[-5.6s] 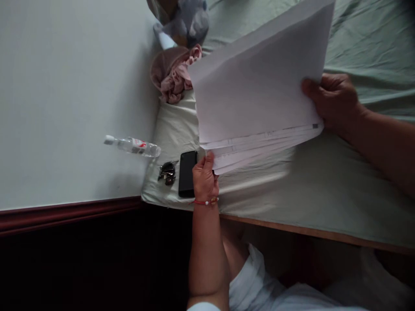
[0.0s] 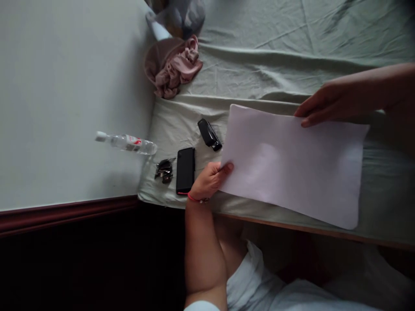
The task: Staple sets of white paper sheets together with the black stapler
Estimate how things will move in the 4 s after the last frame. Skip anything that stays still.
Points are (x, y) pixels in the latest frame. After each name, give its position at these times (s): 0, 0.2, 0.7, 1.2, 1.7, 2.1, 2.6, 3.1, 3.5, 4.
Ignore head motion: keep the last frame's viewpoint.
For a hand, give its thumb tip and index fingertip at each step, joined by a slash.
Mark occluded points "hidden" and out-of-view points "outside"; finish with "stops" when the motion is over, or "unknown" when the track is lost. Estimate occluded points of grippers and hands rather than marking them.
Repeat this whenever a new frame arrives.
stack of white paper sheets: (293, 164) (294, 163) (294, 163) (298, 166) (300, 160) (300, 159) (298, 158) (295, 157) (301, 167) (275, 142)
left hand: (234, 164)/(229, 180) (233, 164)/(230, 175) (219, 157)/(213, 158) (214, 152)/(209, 150) (214, 145)/(208, 146) (203, 150)/(200, 139) (201, 155)/(212, 137) (207, 155)/(216, 138) (200, 146)/(200, 137) (199, 140)/(208, 154)
right hand: (299, 126)/(296, 126) (291, 125)/(290, 130) (289, 129)/(290, 135) (280, 126)/(284, 130) (283, 120)/(286, 126) (284, 118)/(286, 125) (284, 118)/(285, 122) (283, 120)/(285, 125) (287, 130)/(284, 132) (281, 115)/(283, 115)

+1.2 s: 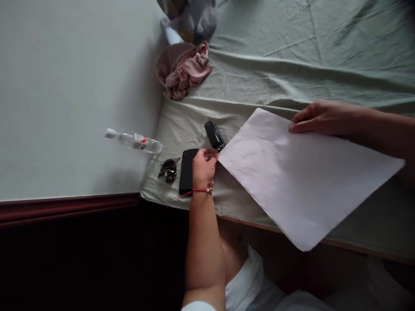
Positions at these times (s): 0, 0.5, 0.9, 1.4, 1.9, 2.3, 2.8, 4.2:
stack of white paper sheets: (303, 173) (306, 167) (305, 166) (303, 165) (300, 164) (306, 174) (281, 148) (236, 121)
left hand: (219, 154)/(214, 152) (220, 148)/(214, 148) (208, 152)/(206, 141) (206, 157)/(218, 139) (212, 157)/(222, 141) (206, 148)/(207, 139) (208, 143)/(214, 156) (201, 142)/(203, 135)
right hand: (287, 132)/(290, 137) (290, 127)/(293, 133) (290, 125)/(292, 132) (290, 124)/(291, 129) (289, 127)/(291, 132) (294, 137)/(291, 138) (289, 122)/(290, 122) (310, 87)/(290, 120)

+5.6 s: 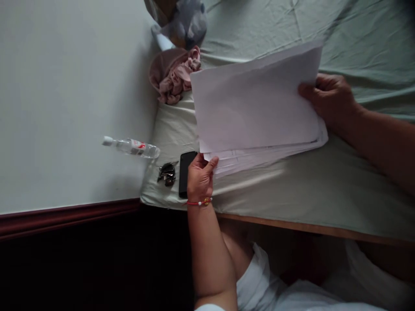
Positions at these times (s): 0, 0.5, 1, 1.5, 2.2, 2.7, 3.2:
left hand: (218, 154)/(211, 151) (213, 152)/(208, 157) (221, 153)/(216, 153) (212, 149)/(208, 154) (209, 147)/(206, 153) (212, 150)/(208, 150) (207, 156)/(196, 151)
right hand: (295, 89)/(294, 92) (295, 88)/(294, 90) (297, 85)/(295, 89) (297, 85)/(296, 88) (296, 86)/(293, 85) (299, 87)/(299, 83) (324, 76)/(323, 57)

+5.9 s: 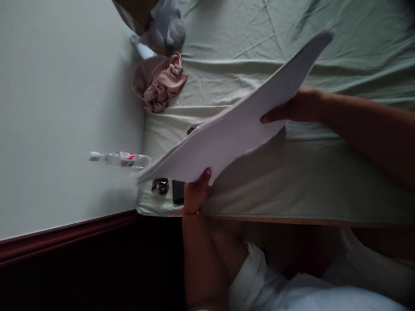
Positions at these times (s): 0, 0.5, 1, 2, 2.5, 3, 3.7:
stack of white paper sheets: (237, 130) (237, 121) (285, 170) (285, 165) (284, 163) (282, 161) hidden
left hand: (209, 170)/(203, 168) (203, 160)/(205, 176) (226, 171)/(223, 187) (206, 156)/(204, 160) (203, 154)/(205, 157) (190, 160)/(196, 144) (195, 165)/(200, 144)
right hand: (263, 122)/(258, 104) (270, 105)/(268, 102) unknown

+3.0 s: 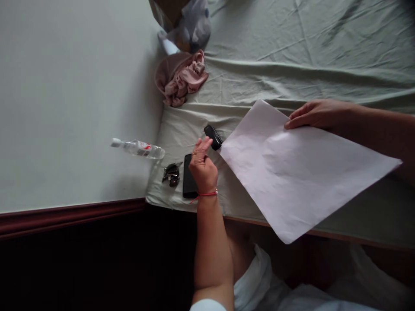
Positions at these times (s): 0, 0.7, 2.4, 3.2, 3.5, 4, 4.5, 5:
stack of white paper sheets: (300, 168) hidden (247, 117) (264, 110) (263, 107) (261, 107) (263, 95) (266, 89)
left hand: (205, 156)/(213, 141) (209, 162)/(217, 141) (211, 152)/(208, 155) (215, 147)/(215, 160) unknown

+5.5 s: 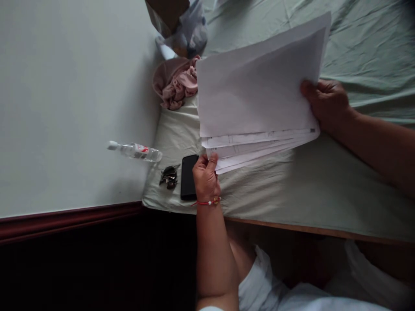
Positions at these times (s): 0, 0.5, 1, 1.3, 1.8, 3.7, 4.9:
stack of white paper sheets: (261, 94) (259, 103) (256, 109) (257, 109) (257, 108) (248, 136) (260, 129)
left hand: (217, 150)/(213, 155) (194, 148)/(209, 153) (208, 149)/(206, 162) (206, 147)/(208, 155) (212, 149)/(212, 157) (217, 167)/(207, 161) unknown
right hand: (299, 82)/(297, 94) (297, 85)/(295, 98) (293, 91)/(292, 102) (294, 91)/(291, 99) (293, 93)/(289, 99) (283, 124)/(283, 112) (284, 130)/(281, 111)

